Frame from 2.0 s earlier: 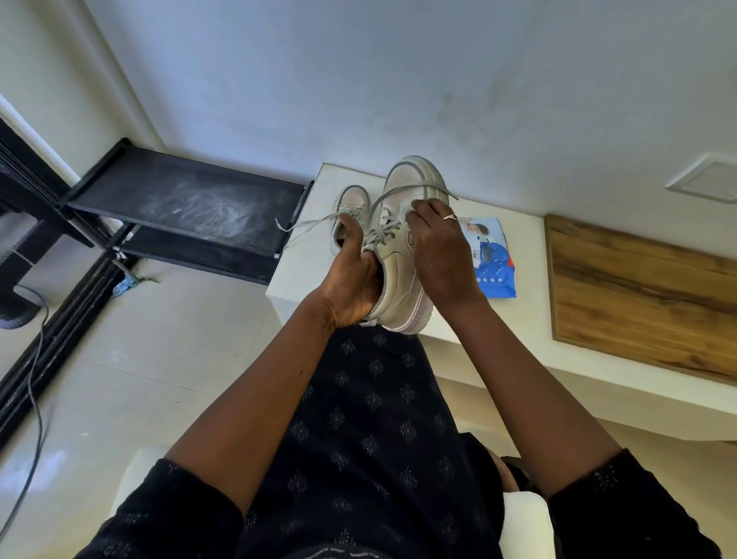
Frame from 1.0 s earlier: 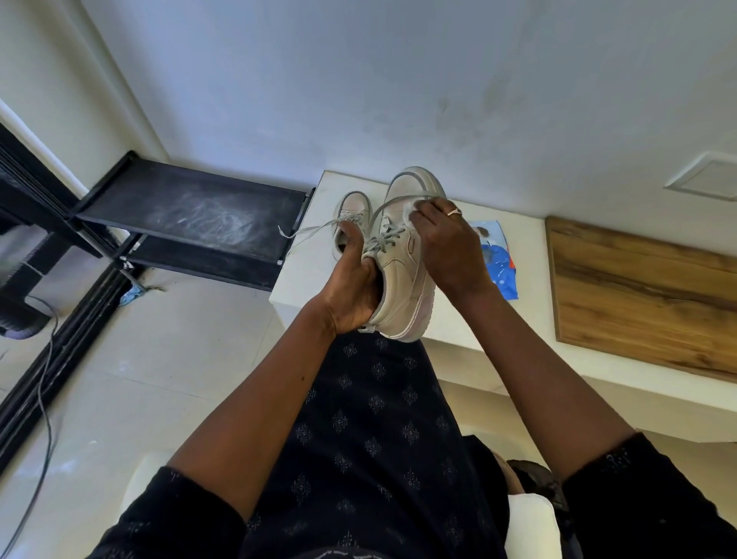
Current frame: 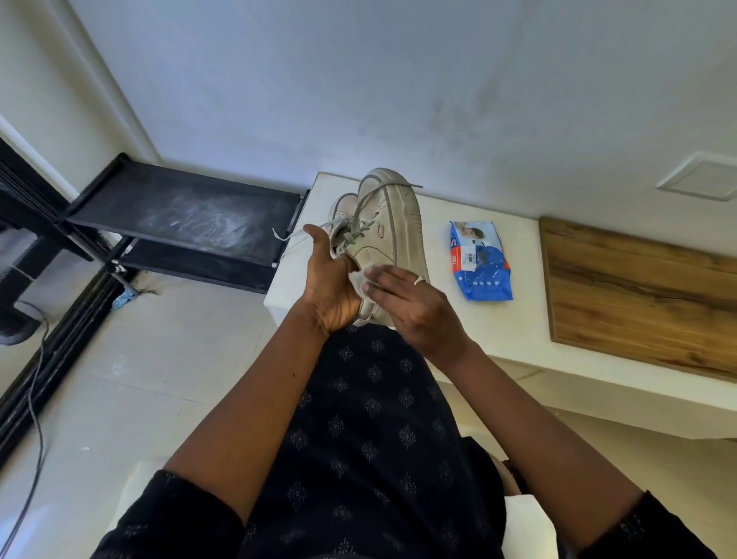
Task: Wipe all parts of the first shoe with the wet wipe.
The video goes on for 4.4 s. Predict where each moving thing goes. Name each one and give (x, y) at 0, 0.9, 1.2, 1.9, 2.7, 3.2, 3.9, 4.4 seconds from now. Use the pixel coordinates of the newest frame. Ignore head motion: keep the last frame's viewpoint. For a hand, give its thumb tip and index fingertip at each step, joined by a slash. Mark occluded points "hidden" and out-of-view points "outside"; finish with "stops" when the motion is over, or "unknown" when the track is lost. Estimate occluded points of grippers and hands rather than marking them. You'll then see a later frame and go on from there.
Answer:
beige sneaker: (386, 242) (390, 245) (399, 262) (405, 269) (407, 268) (414, 267) (398, 248) (404, 261)
white wet wipe: (362, 280) (372, 293) (411, 234) (423, 217) (425, 216) (432, 187) (412, 254) (427, 197)
left hand: (314, 219)/(394, 236) (320, 218)/(404, 238) (338, 223)/(414, 245) (355, 226)/(423, 255) (357, 232)/(424, 259) (360, 235)/(423, 260) (337, 218)/(414, 240) (348, 225)/(421, 250)
right hand: (381, 287)/(368, 277) (388, 295)/(382, 288) (424, 239)/(417, 231) (434, 233)/(429, 220) (445, 237)/(430, 218) (449, 184)/(438, 176) (422, 271)/(417, 251) (437, 218)/(428, 196)

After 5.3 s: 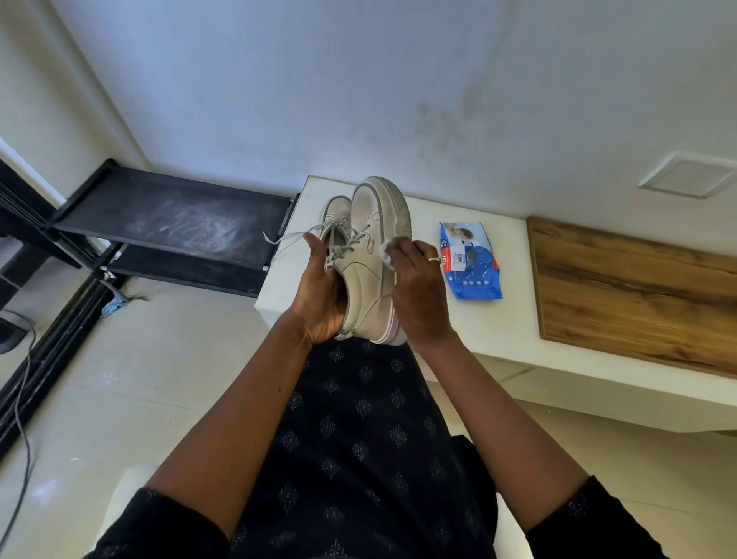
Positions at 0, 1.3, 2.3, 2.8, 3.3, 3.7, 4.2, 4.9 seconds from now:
beige sneaker: (372, 260) (387, 261) (388, 268) (384, 259) (368, 249) (377, 258) (371, 254) (381, 254)
white wet wipe: (387, 252) (407, 170) (407, 192) (400, 176) (380, 253) (394, 215) (383, 251) (398, 232)
left hand: (311, 231)/(386, 246) (347, 246)/(382, 259) (346, 251)/(384, 265) (335, 243)/(374, 254) (323, 240)/(368, 245) (330, 241)/(372, 252) (319, 238)/(357, 247) (329, 234)/(374, 243)
right hand: (393, 262)/(388, 248) (419, 166)/(401, 160) (426, 204)/(408, 189) (416, 188)/(399, 175) (400, 270)/(383, 248) (401, 216)/(400, 212) (399, 247)/(389, 245) (423, 227)/(411, 225)

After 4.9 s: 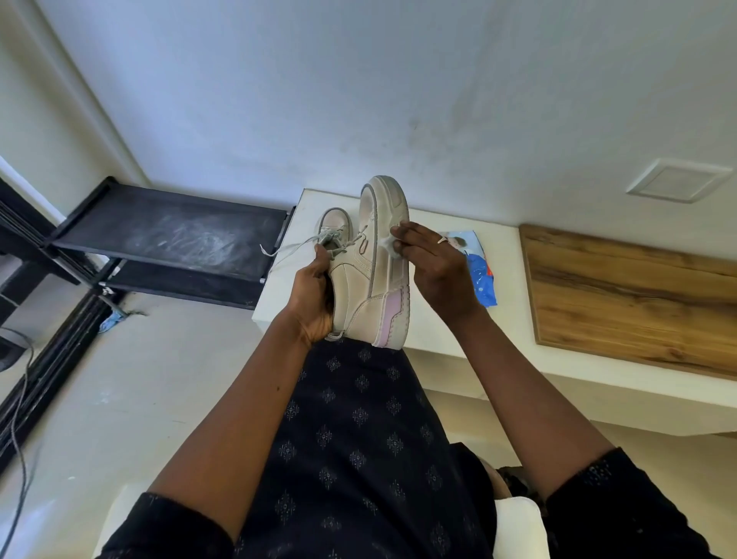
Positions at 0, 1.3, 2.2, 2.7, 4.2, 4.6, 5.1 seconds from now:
beige sneaker: (373, 264) (383, 259) (385, 256) (396, 247) (389, 251) (389, 243) (385, 251)
white wet wipe: (389, 242) (391, 290) (368, 309) (361, 275) (363, 306) (381, 262) (385, 285)
left hand: (322, 245)/(366, 253) (335, 242)/(380, 254) (343, 250)/(381, 260) (349, 251)/(393, 258) (346, 235)/(400, 247) (351, 239)/(407, 248) (342, 236)/(399, 246)
right hand: (413, 237)/(401, 235) (415, 297)/(397, 284) (393, 296)/(377, 291) (380, 283)/(369, 267) (387, 292)/(374, 288) (404, 272)/(390, 257) (406, 289)/(395, 278)

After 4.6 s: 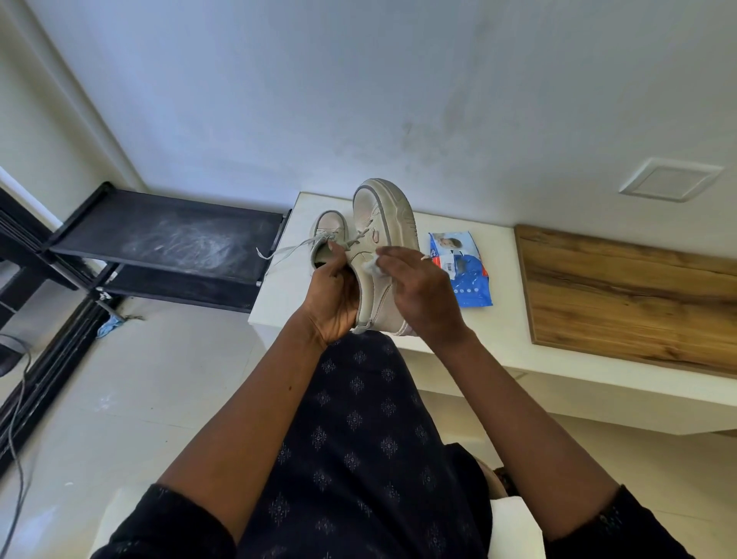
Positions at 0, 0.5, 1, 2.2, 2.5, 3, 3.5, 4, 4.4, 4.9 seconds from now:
beige sneaker: (381, 244) (377, 252) (367, 246) (360, 243) (366, 249) (364, 246) (363, 249) (366, 248) (358, 238) (373, 240)
white wet wipe: (373, 263) (377, 286) (373, 297) (379, 270) (370, 286) (380, 248) (375, 261) (381, 271) (380, 245) (372, 254)
left hand: (343, 241)/(399, 249) (334, 237)/(392, 247) (322, 235)/(381, 242) (344, 233)/(387, 243) (343, 228)/(387, 239) (352, 231)/(389, 238) (347, 239)/(387, 245) (344, 234)/(384, 242) (348, 234)/(384, 238) (324, 219)/(364, 216)
right hand: (396, 272)/(382, 258) (398, 289)/(387, 278) (393, 304)/(385, 287) (382, 271)/(376, 253) (392, 306)/(381, 284) (387, 268)/(387, 247) (385, 278)/(384, 257) (402, 297)/(389, 272) (382, 260)/(383, 246) (397, 275)/(380, 254)

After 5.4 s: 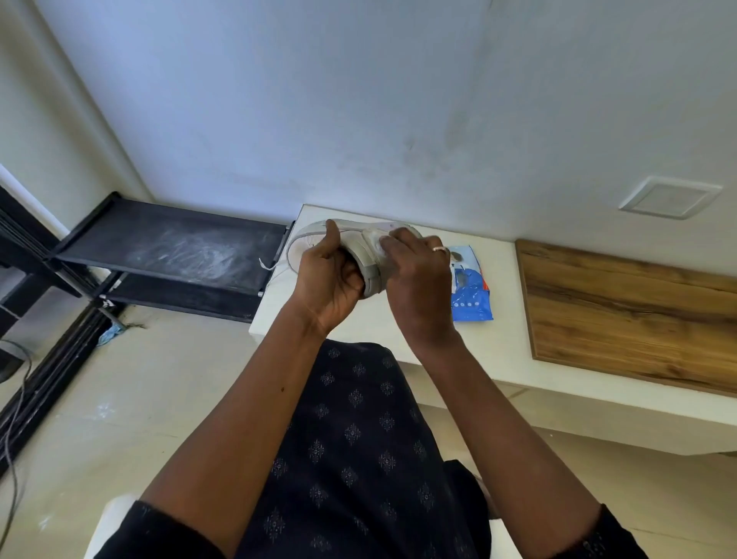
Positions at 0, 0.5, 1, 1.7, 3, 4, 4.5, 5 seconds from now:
beige sneaker: (358, 250) (357, 246) (369, 242) (362, 245) (371, 241) (374, 234) (365, 221) (361, 221)
white wet wipe: (378, 240) (379, 236) (381, 262) (388, 237) (382, 247) (388, 233) (379, 204) (415, 206)
left hand: (333, 222)/(381, 234) (339, 224)/(385, 235) (326, 221)/(378, 233) (342, 216)/(395, 241) (332, 206)/(364, 209) (327, 211)/(352, 211) (303, 192)/(381, 202) (285, 186)/(368, 198)
right hand: (400, 253)/(384, 243) (396, 254)/(386, 243) (392, 279)/(382, 256) (401, 238)/(388, 228) (393, 263)/(384, 246) (397, 246)/(389, 232) (396, 225)/(381, 208) (433, 215)/(421, 200)

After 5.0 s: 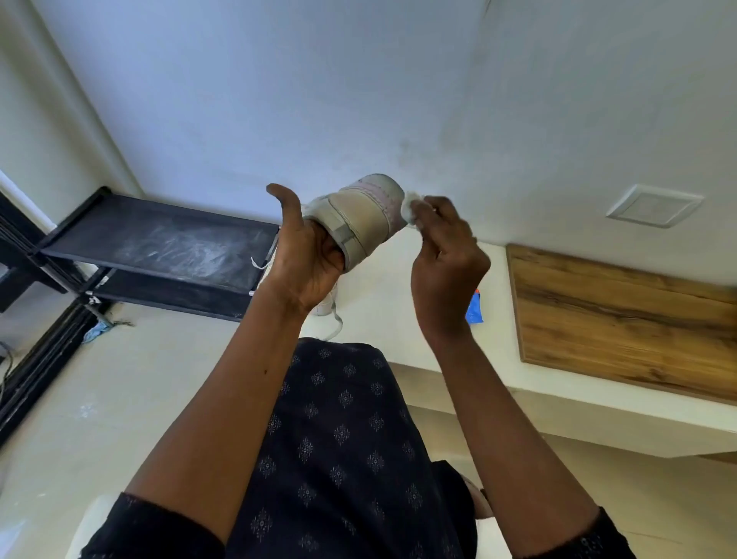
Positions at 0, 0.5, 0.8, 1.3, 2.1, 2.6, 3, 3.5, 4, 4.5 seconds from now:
beige sneaker: (355, 221) (351, 208) (346, 210) (348, 212) (355, 225) (345, 233) (338, 238) (336, 252) (330, 250) (343, 246)
white wet wipe: (409, 207) (376, 199) (384, 213) (381, 205) (383, 223) (380, 235) (359, 203) (367, 228) (363, 219) (367, 210)
left hand: (279, 185)/(363, 199) (354, 222)/(371, 247) (352, 223)/(368, 243) (358, 218)/(367, 246) (353, 221)/(371, 253) (289, 189)/(352, 207) (284, 204)/(349, 208) (294, 222)/(350, 217) (311, 226)/(365, 230) (267, 208)/(353, 216)
right hand: (426, 217)/(414, 201) (389, 193)/(375, 197) (399, 207)/(382, 210) (376, 199)/(378, 205) (393, 221)/(385, 227) (410, 227)/(384, 228) (375, 209)/(357, 206) (388, 235)/(372, 224) (374, 228)/(360, 221) (392, 212)/(378, 203)

